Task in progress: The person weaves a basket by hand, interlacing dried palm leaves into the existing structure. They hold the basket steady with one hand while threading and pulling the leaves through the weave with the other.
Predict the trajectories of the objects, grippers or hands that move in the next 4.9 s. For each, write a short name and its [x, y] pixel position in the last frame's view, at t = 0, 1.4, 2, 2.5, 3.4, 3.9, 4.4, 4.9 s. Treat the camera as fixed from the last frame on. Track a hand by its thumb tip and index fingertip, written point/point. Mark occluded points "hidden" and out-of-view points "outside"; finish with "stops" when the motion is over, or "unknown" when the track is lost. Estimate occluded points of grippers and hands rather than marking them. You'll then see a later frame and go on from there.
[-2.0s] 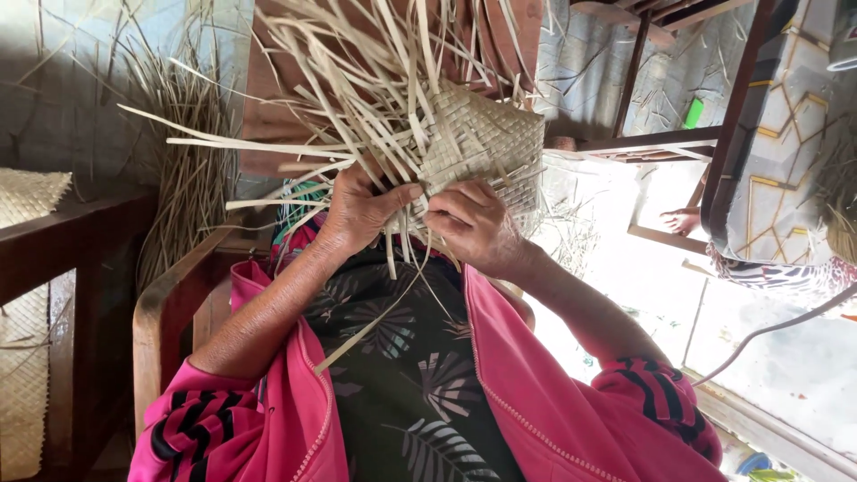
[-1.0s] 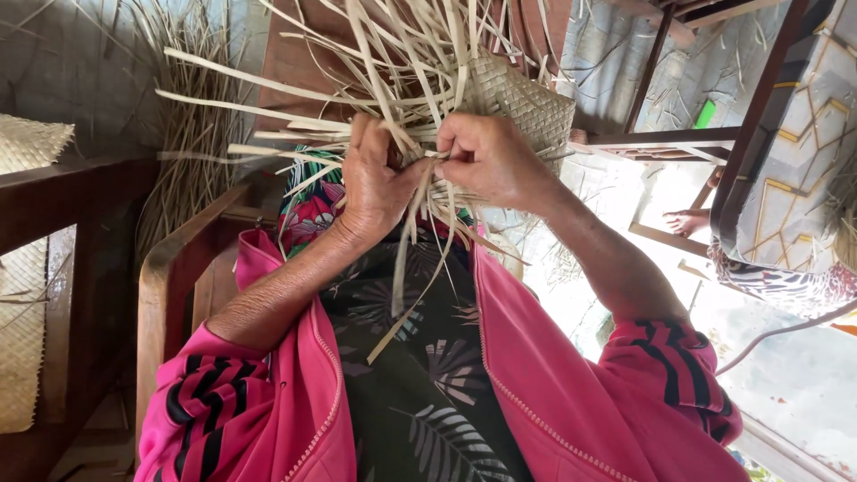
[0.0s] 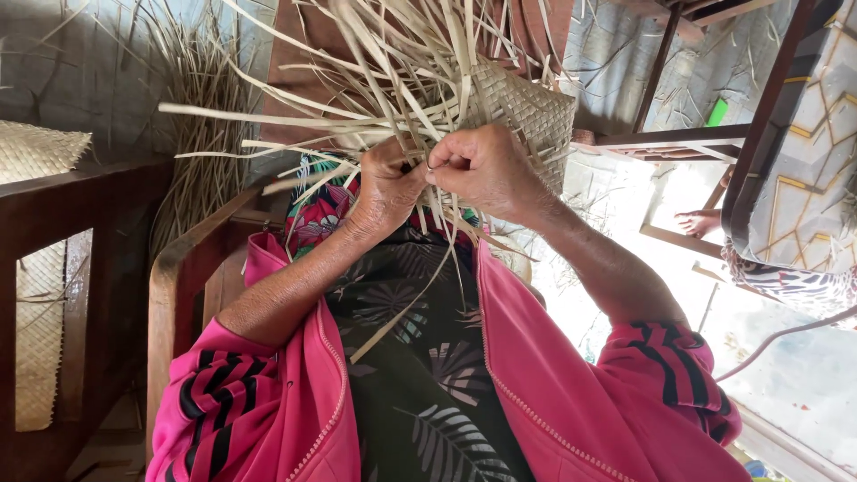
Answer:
partly woven palm leaf basket: [495, 127] [492, 117] [485, 117] [479, 111] stops
left hand: [445, 152]/[436, 159] [407, 166]/[406, 168] [414, 172]/[416, 172] [418, 176]/[422, 168] [411, 166]/[408, 181] [411, 165]/[407, 180] [414, 162]/[416, 168] [411, 155]/[414, 159]
right hand: [430, 175]/[424, 169] [443, 173]/[472, 114] [425, 204]/[421, 200] [413, 187]/[419, 183] [459, 116]/[465, 127] [437, 165]/[442, 151] [408, 157]/[399, 140] [420, 162]/[422, 162]

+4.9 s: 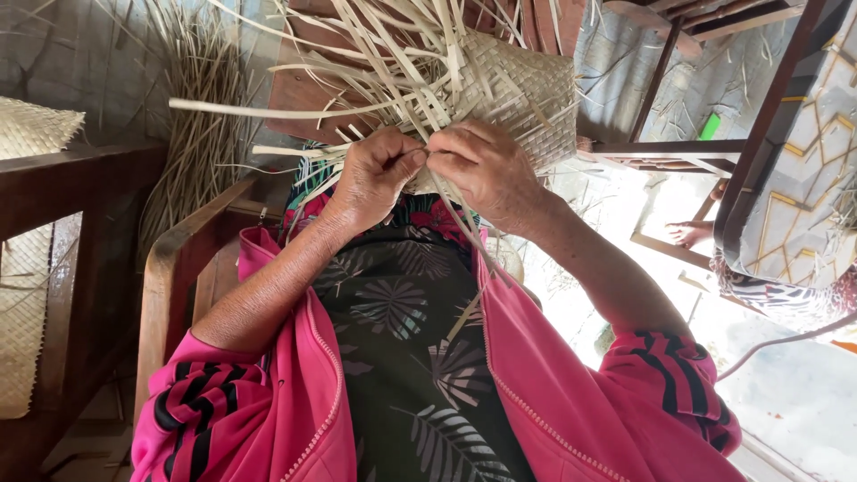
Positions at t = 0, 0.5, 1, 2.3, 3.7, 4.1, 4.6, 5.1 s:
partly woven palm leaf basket: [493, 110] [491, 108] [490, 116] [496, 124] stops
left hand: [421, 152]/[424, 157] [430, 169]/[420, 170] [426, 163]/[419, 173] [441, 175]/[440, 167] [440, 162]/[442, 170] [446, 165]/[448, 162] [442, 170]/[430, 179] [448, 165]/[420, 177]
right hand: [432, 160]/[433, 161] [415, 129]/[412, 133] [443, 161]/[420, 138] [439, 144]/[440, 142] [461, 166]/[448, 153] [461, 160]/[454, 161] [453, 146]/[442, 145] [446, 156]/[448, 150]

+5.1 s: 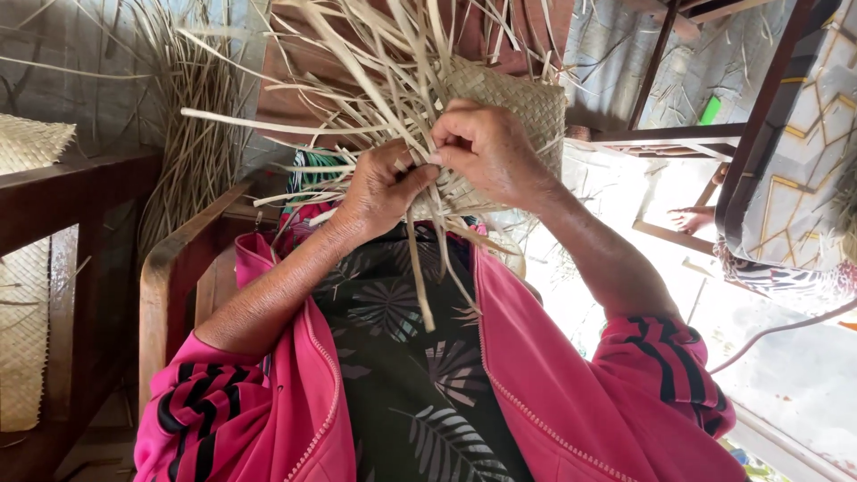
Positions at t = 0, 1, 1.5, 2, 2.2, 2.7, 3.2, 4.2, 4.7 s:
left hand: [437, 166]/[410, 180] [450, 168]/[414, 174] [448, 173]/[405, 164] [440, 161]/[399, 155] [443, 161]/[398, 157] [442, 173]/[429, 179] [446, 153]/[422, 185] [425, 181]/[418, 188] [408, 192]/[417, 188]
right hand: [436, 157]/[437, 152] [450, 206]/[455, 210] [456, 194]/[451, 198] [444, 172]/[438, 163] [434, 156]/[440, 150] [447, 124]/[453, 125] [449, 162]/[459, 152] [449, 185]/[464, 194] [438, 194]/[432, 185]

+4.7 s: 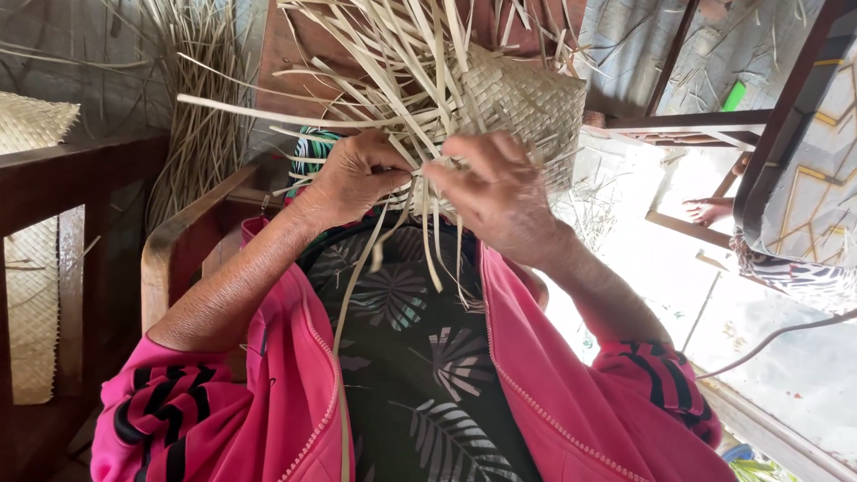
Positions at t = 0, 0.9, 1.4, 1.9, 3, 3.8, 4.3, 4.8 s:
partly woven palm leaf basket: [498, 126] [500, 119] [505, 117] [499, 117] [487, 106] stops
left hand: [412, 176]/[421, 173] [406, 156]/[417, 165] [405, 150]/[406, 161] [406, 160]/[412, 161] [411, 156]/[414, 158] [418, 155]/[411, 169] [424, 158]/[413, 171] [421, 155]/[424, 162]
right hand: [443, 179]/[436, 169] [432, 188]/[439, 177] [434, 193]/[443, 175] [440, 187]/[445, 170] [437, 133]/[437, 132] [446, 152]/[435, 146] [434, 153]/[422, 138] [438, 161]/[433, 166]

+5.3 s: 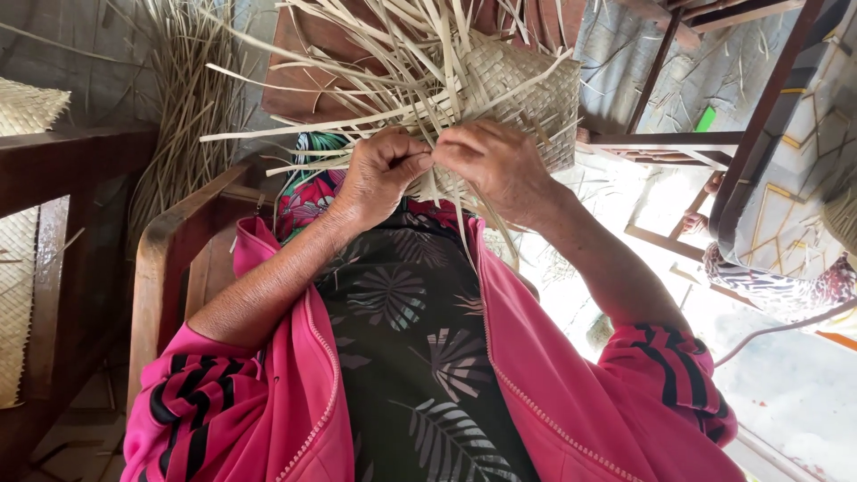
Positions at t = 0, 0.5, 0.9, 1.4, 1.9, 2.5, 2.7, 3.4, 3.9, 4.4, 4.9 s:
partly woven palm leaf basket: [495, 110] [493, 116] [492, 120] [492, 121] [498, 122] [499, 126] [497, 123] [495, 126] [498, 128] [496, 123] [499, 132]
left hand: [433, 160]/[431, 162] [430, 158]/[416, 167] [431, 155]/[421, 162] [430, 158]/[413, 169] [430, 149]/[416, 171] [437, 158]/[419, 177] [435, 154]/[422, 172] [442, 170]/[434, 170] [444, 161]/[414, 183] [438, 155]/[434, 175] [444, 161]/[445, 163]
right hand: [444, 148]/[439, 149] [437, 132]/[418, 128] [434, 147]/[432, 141] [417, 140]/[423, 137] [436, 176]/[431, 178] [450, 153]/[444, 158] [448, 166]/[443, 158] [450, 149]/[443, 154] [437, 144]/[441, 143] [445, 169]/[452, 171] [458, 166]/[449, 151]

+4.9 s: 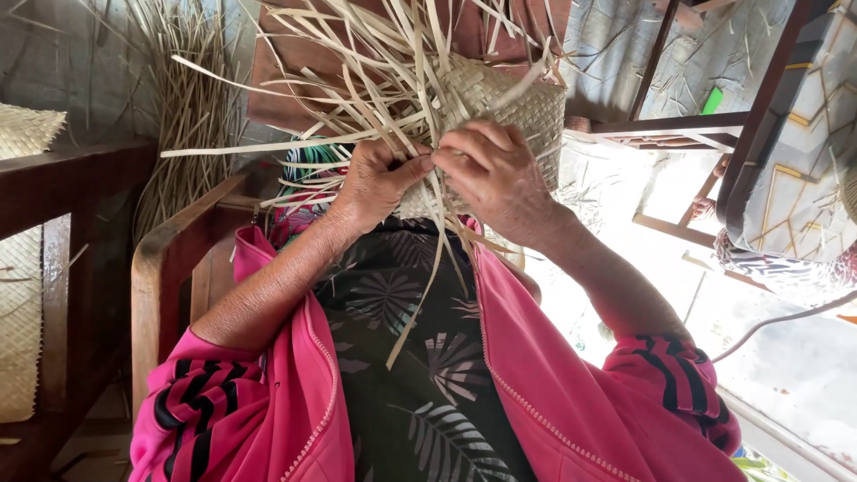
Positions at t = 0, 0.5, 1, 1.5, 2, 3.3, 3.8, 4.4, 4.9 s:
partly woven palm leaf basket: [485, 129] [480, 125] [474, 130] [477, 132] [476, 141] [499, 141] [496, 137] [496, 131] [498, 139]
left hand: [431, 161]/[433, 163] [431, 165]/[432, 157] [432, 160]/[431, 151] [430, 169]/[431, 165] [432, 170]/[423, 177] [448, 157]/[434, 162] [464, 151]/[441, 153] [452, 144]/[420, 134] [448, 143]/[429, 155]
right hand: [446, 165]/[435, 151] [439, 160]/[434, 161] [423, 140]/[421, 139] [443, 149]/[433, 146] [419, 149]/[429, 147] [464, 155]/[473, 140] [444, 160]/[433, 143] [451, 159]/[449, 141] [433, 222]/[432, 218]

